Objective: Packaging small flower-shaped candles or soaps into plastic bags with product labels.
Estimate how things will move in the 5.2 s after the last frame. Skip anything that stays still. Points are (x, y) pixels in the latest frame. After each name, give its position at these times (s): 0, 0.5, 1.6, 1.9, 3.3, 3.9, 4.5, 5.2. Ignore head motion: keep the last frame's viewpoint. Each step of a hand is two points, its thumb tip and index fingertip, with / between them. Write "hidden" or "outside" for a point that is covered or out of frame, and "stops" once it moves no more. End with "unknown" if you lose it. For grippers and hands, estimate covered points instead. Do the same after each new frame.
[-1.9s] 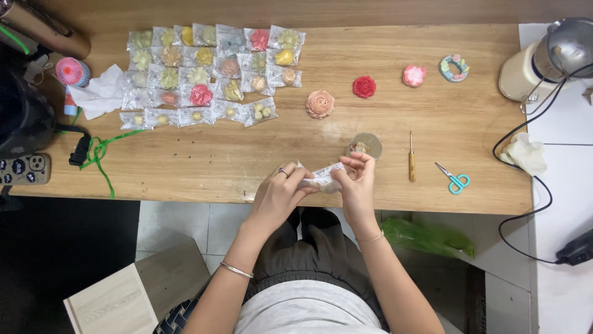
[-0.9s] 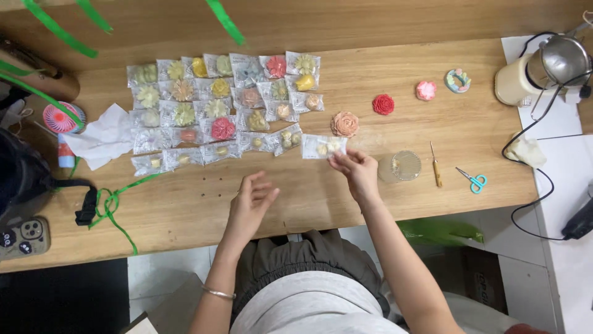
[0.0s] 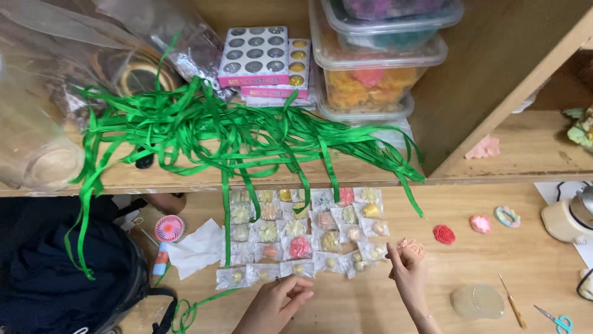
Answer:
clear plastic bag with printed label: hidden hidden hidden hidden (429, 292) (461, 309) (481, 310) hidden
left hand: (308, 299)/(306, 289) (237, 128)/(242, 100) (268, 91)/(258, 32) (280, 75)/outside (430, 295)/(422, 252) (447, 310)/(451, 260) (455, 274)/(453, 273) (499, 279)/(494, 261)
right hand: (391, 248)/(391, 255) (304, 133)/(302, 115) (274, 65)/(270, 54) (272, 34)/(277, 32) (478, 303)/(501, 286) (479, 295)/(478, 294) (478, 300)/(488, 286) (476, 312)/(475, 293)

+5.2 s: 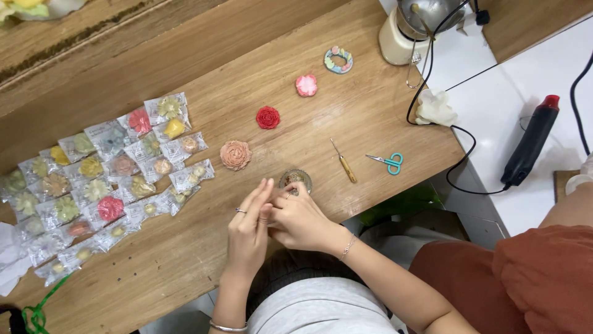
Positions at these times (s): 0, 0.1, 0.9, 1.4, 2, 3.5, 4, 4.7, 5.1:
clear plastic bag with printed label: hidden hidden (258, 202) (259, 204) (268, 209) (263, 219) (252, 217) (251, 222) (251, 226)
pink and white flower candle: (307, 85) (307, 85) (307, 85) (307, 89) (285, 102) (274, 134) (292, 163) (283, 174) (290, 170)
left hand: (267, 206)/(269, 184) (281, 207)/(283, 183) (276, 226)/(248, 171) (271, 227)/(245, 176) (278, 229)/(256, 176) (275, 236)/(252, 191) (259, 241)/(239, 191) (258, 246)/(236, 197) (256, 249)/(235, 199)
right hand: (269, 235)/(264, 219) (282, 223)/(280, 218) (297, 140)/(293, 130) (299, 102)/(315, 79) (286, 116)/(288, 80) (288, 145)/(279, 108) (289, 178)/(284, 153) (292, 171)/(280, 154) (316, 148)/(272, 150)

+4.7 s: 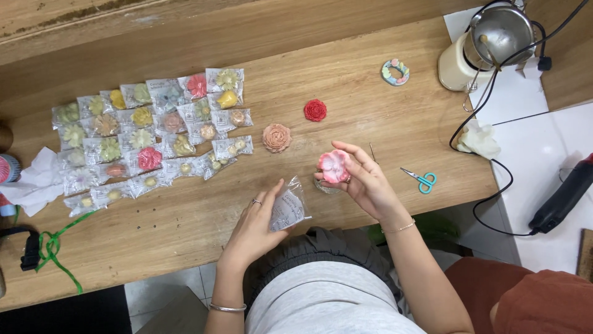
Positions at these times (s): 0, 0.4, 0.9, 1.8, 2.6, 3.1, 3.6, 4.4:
clear plastic bag with printed label: (289, 206) (289, 210) (290, 211) (291, 208) (292, 206) (292, 205) (291, 208) (299, 192)
pink and white flower candle: (335, 166) (343, 164) (351, 158) (356, 145) (355, 132) (345, 135) (349, 140) (324, 182)
left hand: (291, 231)/(281, 179) (289, 233)/(280, 181) (292, 235)/(284, 182) (293, 233)/(285, 179) (293, 231)/(286, 178) (295, 227)/(286, 178) (295, 230)/(287, 178) (298, 217)/(287, 159)
right hand: (344, 164)/(332, 147) (373, 148)/(327, 141) (385, 157)/(336, 147) (383, 143)/(341, 141) (372, 131)/(337, 125) (368, 129)/(333, 128) (379, 136)/(345, 119) (336, 167)/(318, 165)

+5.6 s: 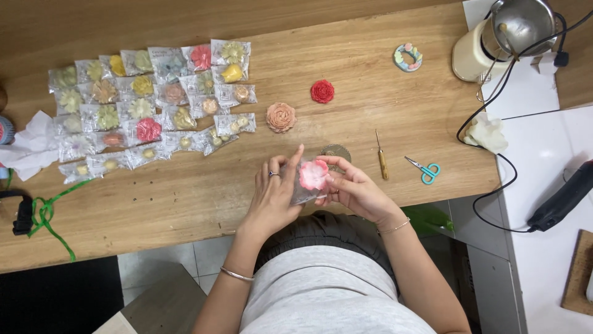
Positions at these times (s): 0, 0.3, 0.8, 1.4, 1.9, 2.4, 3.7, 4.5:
clear plastic bag with printed label: (308, 186) (313, 189) (315, 182) (290, 198) (293, 207) (259, 196) (142, 223) (217, 219)
pink and white flower candle: (313, 174) (308, 183) (312, 178) (297, 193) (280, 205) (247, 195) (136, 223) (209, 228)
left hand: (300, 202)/(300, 147) (305, 204)/(308, 150) (325, 212)/(299, 147) (284, 199)/(283, 184) (295, 210)/(286, 185) (224, 192)/(239, 171) (127, 216)/(145, 212) (206, 233)/(216, 203)
right hand: (330, 177)/(317, 161) (321, 190)/(310, 168) (327, 185)/(323, 166) (313, 195)/(309, 182) (316, 209)/(303, 204) (300, 195)/(300, 191) (147, 228)/(141, 199) (235, 205)/(236, 203)

